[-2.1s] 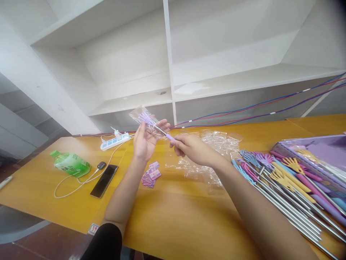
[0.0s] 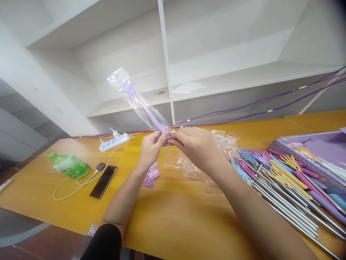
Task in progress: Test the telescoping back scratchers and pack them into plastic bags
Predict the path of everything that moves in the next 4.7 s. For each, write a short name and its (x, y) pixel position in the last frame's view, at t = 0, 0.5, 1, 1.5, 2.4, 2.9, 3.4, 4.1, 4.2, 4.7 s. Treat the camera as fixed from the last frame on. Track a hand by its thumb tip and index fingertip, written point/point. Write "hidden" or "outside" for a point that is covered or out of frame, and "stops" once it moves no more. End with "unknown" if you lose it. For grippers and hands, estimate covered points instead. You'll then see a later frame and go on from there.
purple back scratcher: (146, 110) (144, 112) (144, 125) (151, 127) (150, 127) (150, 125) (151, 128) (151, 126) (150, 126) (153, 126)
clear plastic bag: (139, 103) (140, 108) (141, 123) (146, 124) (145, 123) (145, 122) (144, 122) (144, 120) (143, 121) (146, 123)
left hand: (169, 132)/(171, 134) (164, 131)/(168, 135) (155, 126)/(156, 122) (163, 131)/(162, 128) (167, 134)/(166, 132) (178, 144)/(171, 134) (180, 145)/(175, 138) (179, 145)/(177, 145) (178, 145)/(178, 149) (176, 144)/(178, 150)

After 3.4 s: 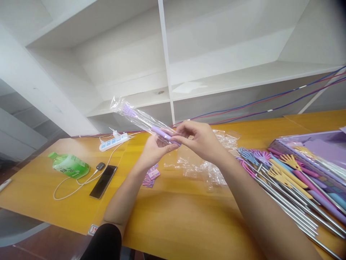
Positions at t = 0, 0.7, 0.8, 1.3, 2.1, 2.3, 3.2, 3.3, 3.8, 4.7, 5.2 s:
purple back scratcher: (151, 127) (151, 126) (150, 126) (153, 126) (149, 125) (148, 125) (150, 120) (150, 120) (144, 133) (153, 131) (181, 151)
clear plastic bag: (144, 121) (144, 120) (143, 120) (146, 122) (142, 120) (140, 120) (134, 104) (134, 103) (127, 125) (141, 122) (182, 143)
left hand: (180, 144)/(175, 137) (179, 144)/(177, 144) (178, 144)/(178, 148) (177, 144)/(178, 149) (175, 145)/(176, 149) (175, 144)/(178, 147) (174, 146)/(177, 152) (174, 147)/(177, 153) (178, 150)/(175, 150) (181, 152)/(179, 153) (181, 184)/(180, 182)
right hand: (170, 139)/(177, 138) (171, 133)/(176, 138) (171, 132)/(176, 138) (173, 134)/(174, 138) (172, 140)/(174, 142) (171, 138)/(175, 142) (172, 133)/(177, 146) (172, 134)/(176, 147) (168, 141)/(178, 146) (172, 133)/(176, 135) (176, 134)/(179, 135)

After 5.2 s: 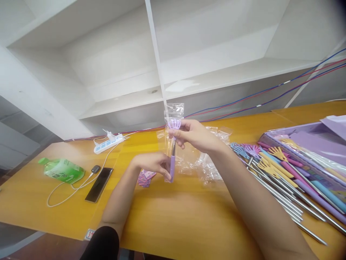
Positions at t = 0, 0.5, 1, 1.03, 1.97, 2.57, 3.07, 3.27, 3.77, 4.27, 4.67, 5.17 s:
purple back scratcher: (174, 150) (145, 143) (148, 146) (148, 146) (152, 148) (162, 154) (159, 152) (159, 152) (159, 154) (160, 159) (159, 162) (160, 165)
clear plastic bag: (174, 142) (146, 137) (149, 139) (149, 139) (153, 141) (165, 145) (160, 147) (160, 147) (160, 149) (162, 153) (160, 154) (161, 158)
pink label card: hidden hidden (150, 173) (150, 173) (157, 152) (165, 125) (176, 113) (178, 112) (180, 111) (177, 114) (174, 116) (172, 118)
left hand: (174, 183)/(174, 180) (152, 137)/(155, 136) (157, 138)/(161, 130) (157, 139)/(161, 130) (154, 127)/(159, 127) (165, 138)/(168, 123) (169, 142)/(163, 116) (172, 146)/(165, 116) (170, 148)/(167, 120) (172, 154)/(175, 126) (163, 131)/(172, 124) (166, 133)/(175, 126)
right hand: (167, 134)/(171, 134) (152, 145)/(151, 147) (154, 178)/(152, 172) (154, 178)/(152, 171) unknown

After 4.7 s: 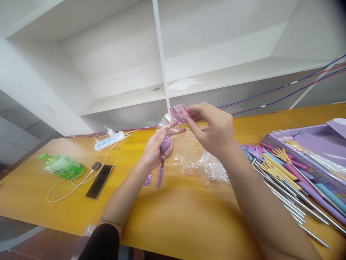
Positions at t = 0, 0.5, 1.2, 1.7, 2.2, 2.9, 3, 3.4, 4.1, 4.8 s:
pink label card: (180, 113) (178, 115) (173, 125) (175, 122) (175, 129) (175, 128) (175, 128) (174, 132) (169, 135) (178, 133)
left hand: (168, 129)/(176, 122) (170, 131)/(179, 124) (164, 127)/(177, 123) (168, 130)/(181, 127) (171, 132)/(190, 145) (175, 135)/(179, 127) (175, 135)/(181, 131) (176, 135)/(184, 138) (173, 133)/(178, 137) (177, 138)/(186, 136)
right hand: (187, 117)/(182, 116) (185, 121)/(182, 121) (178, 131)/(180, 133) (183, 122)/(179, 125) (185, 126)/(178, 128) (179, 126)/(179, 124) (179, 126)/(177, 123) (180, 127)/(176, 127) (178, 131)/(173, 130) (188, 128)/(180, 129)

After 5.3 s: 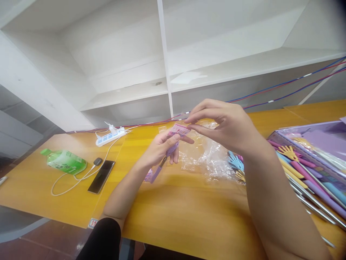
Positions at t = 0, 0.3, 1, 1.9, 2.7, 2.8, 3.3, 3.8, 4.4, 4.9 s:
purple back scratcher: (164, 160) (164, 160) (163, 161) (160, 158) (161, 159) (161, 159) (162, 160) (168, 162) (179, 159) hidden
clear plastic bag: (167, 155) (168, 154) (163, 155) (161, 152) (163, 152) (163, 152) (164, 153) (170, 156) (175, 154) hidden
pink label card: (180, 130) (180, 130) (168, 127) (165, 125) (170, 128) (171, 128) (171, 129) (184, 134) (158, 129) hidden
left hand: (180, 135)/(189, 132) (181, 134)/(188, 132) (170, 125)/(176, 136) (163, 122)/(170, 139) (164, 128)/(176, 148) (164, 128)/(180, 148) (171, 132)/(183, 143) (190, 146)/(180, 159) (160, 130)/(171, 125) (150, 127)/(155, 118)
right hand: (188, 125)/(185, 126) (187, 124)/(186, 125) (175, 128)/(167, 130) (176, 135)/(170, 135) (166, 131)/(164, 129) (168, 132)/(167, 133) (181, 127)/(172, 121) (168, 133)/(167, 131) (176, 167)/(183, 170) outside

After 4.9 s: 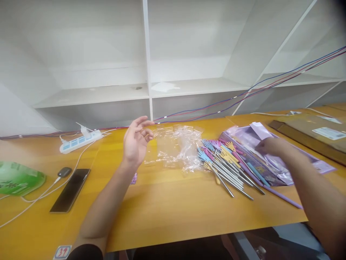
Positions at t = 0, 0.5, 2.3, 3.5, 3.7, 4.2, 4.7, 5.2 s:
metal rod with yellow scratcher claw: (236, 165) (236, 165) (232, 144) (184, 117) (174, 112) (215, 92) (225, 91) (219, 94)
yellow handle grip: (230, 155) (230, 155) hidden (163, 119) (155, 123) (148, 126) (136, 125) (142, 128)
left hand: (143, 127)/(146, 119) (159, 136)/(162, 128) (166, 143)/(171, 136) (166, 132)/(167, 129) (158, 126)/(162, 125) (156, 126)/(156, 130) (136, 123)/(142, 120) (147, 130)/(151, 131)
right hand: (259, 142)/(266, 148) (232, 157)/(242, 160) (224, 140)/(228, 147) (172, 110)/(166, 113) (160, 119)/(159, 130) (201, 92)/(192, 102) (212, 88)/(207, 96) (207, 92)/(200, 100)

